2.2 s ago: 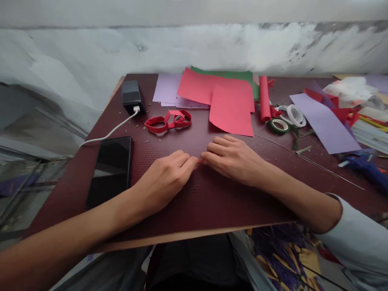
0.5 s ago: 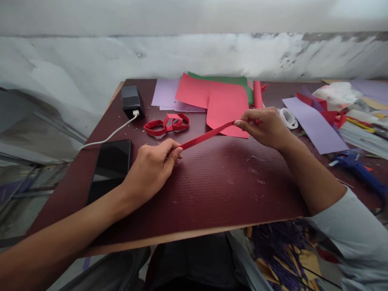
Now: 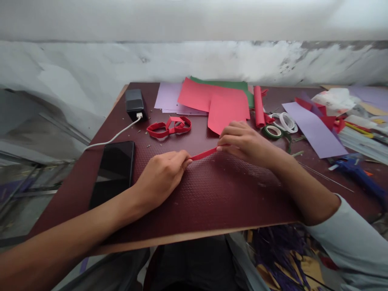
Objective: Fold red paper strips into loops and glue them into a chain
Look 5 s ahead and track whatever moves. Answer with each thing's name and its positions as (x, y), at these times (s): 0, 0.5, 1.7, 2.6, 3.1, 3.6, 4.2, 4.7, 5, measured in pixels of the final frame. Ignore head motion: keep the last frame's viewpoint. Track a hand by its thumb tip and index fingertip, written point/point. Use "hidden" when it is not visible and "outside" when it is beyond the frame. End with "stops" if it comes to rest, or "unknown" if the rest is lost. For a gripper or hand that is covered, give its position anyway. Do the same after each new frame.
red paper strip: (206, 154) (198, 162) (206, 143) (206, 146) (208, 137) (201, 151) (199, 162) (201, 154) (201, 151)
left hand: (188, 160)/(187, 166) (192, 165)/(192, 170) (183, 155)/(182, 161) (188, 157)/(187, 162) (185, 155)/(184, 159) (189, 156)/(188, 159) (194, 168)/(195, 162) (189, 163)/(190, 159) (187, 160)/(184, 164)
right hand: (218, 148)/(220, 150) (200, 162)/(202, 165) (224, 133)/(228, 135) (217, 141)/(219, 143) (231, 122)/(234, 128) (213, 145)/(214, 143) (204, 162)/(206, 160) (212, 149)/(219, 153) (217, 145)/(223, 148)

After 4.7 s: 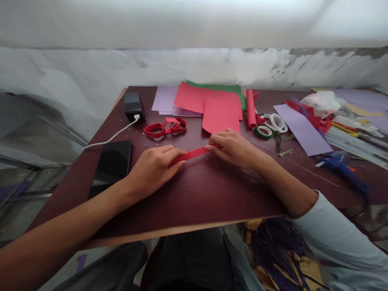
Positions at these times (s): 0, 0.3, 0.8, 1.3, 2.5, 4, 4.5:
red paper strip: (195, 153) (195, 150) (197, 144) (198, 138) (201, 165) (202, 156) (211, 153)
left hand: (183, 161)/(185, 157) (181, 158)/(179, 162) (178, 155)/(174, 161) (181, 158)/(181, 161) (191, 185)/(199, 190) (191, 196)/(215, 190) (187, 208)/(211, 203)
right hand: (205, 148)/(212, 151) (210, 144)/(216, 147) (218, 136)/(231, 139) (210, 145)/(209, 131) (206, 146)/(203, 147) (205, 147)/(196, 147) (220, 126)/(223, 131)

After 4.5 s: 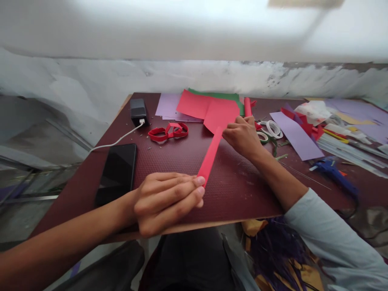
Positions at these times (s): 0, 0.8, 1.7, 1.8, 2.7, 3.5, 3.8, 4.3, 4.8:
red paper strip: (211, 156) (202, 152) (213, 161) (210, 158) (193, 143) (192, 168) (196, 169) (198, 168) (193, 160)
left hand: (191, 203)/(212, 198) (194, 181)/(206, 178) (192, 201)/(212, 194) unknown
right hand: (219, 131)/(222, 136) (207, 145)/(202, 141) (221, 126)/(220, 127) (224, 125)/(221, 125) (223, 148)/(217, 149) (204, 176)/(201, 178) (204, 157)/(210, 164) (200, 154)/(202, 162) (197, 159)/(198, 165)

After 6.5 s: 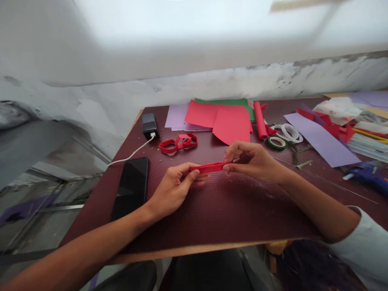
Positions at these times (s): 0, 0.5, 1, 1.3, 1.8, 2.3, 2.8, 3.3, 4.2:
red paper strip: (210, 168) (211, 169) (207, 165) (209, 167) (209, 167) (208, 167) (213, 156) (218, 175) (215, 171)
left hand: (206, 170)/(207, 173) (208, 170)/(204, 174) (206, 168)/(204, 170) (205, 169)/(204, 171) (208, 170)/(207, 172) (206, 167)/(204, 171) (225, 165)/(216, 160) (221, 170)/(213, 163) (217, 166)/(210, 166)
right hand: (223, 171)/(226, 162) (223, 173)/(231, 175) (221, 171)/(227, 165) (221, 170)/(233, 170) (219, 171)/(234, 176) (219, 170)/(233, 176) (217, 166)/(217, 181) (225, 159)/(225, 161) (222, 159)/(222, 160)

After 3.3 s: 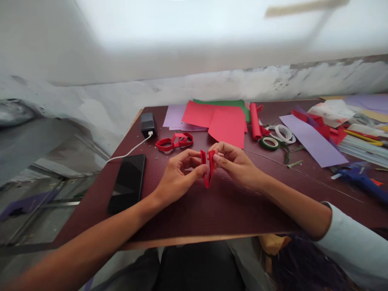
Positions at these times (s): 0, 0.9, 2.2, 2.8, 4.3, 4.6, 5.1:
left hand: (210, 167)/(204, 160) (206, 162)/(201, 163) (205, 160)/(203, 163) (207, 166)/(203, 166) (208, 163)/(197, 152) (206, 168)/(210, 162) (204, 171)/(212, 161)
right hand: (213, 156)/(215, 158) (211, 156)/(213, 157) (213, 154)/(218, 162) (212, 159)/(215, 163) (209, 162)/(213, 165) (208, 166)/(211, 165) (206, 166)/(215, 161)

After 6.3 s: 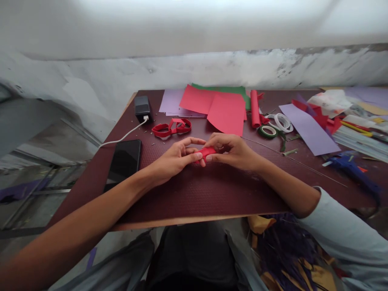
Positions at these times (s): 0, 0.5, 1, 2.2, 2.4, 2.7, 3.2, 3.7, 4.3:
red paper strip: (206, 154) (205, 158) (206, 147) (206, 147) (207, 148) (208, 149) (206, 145) (208, 148) (208, 150)
left hand: (206, 154)/(207, 144) (210, 160)/(204, 166) (204, 149)/(199, 152) (205, 151)/(201, 152) (207, 152)/(202, 155) stops
right hand: (206, 160)/(205, 151) (206, 162)/(203, 149) (209, 147)/(203, 141) (210, 143)/(215, 153) (209, 143)/(217, 153) (212, 144)/(221, 152) (202, 152)/(207, 157) (210, 140)/(214, 149) (210, 143)/(216, 152)

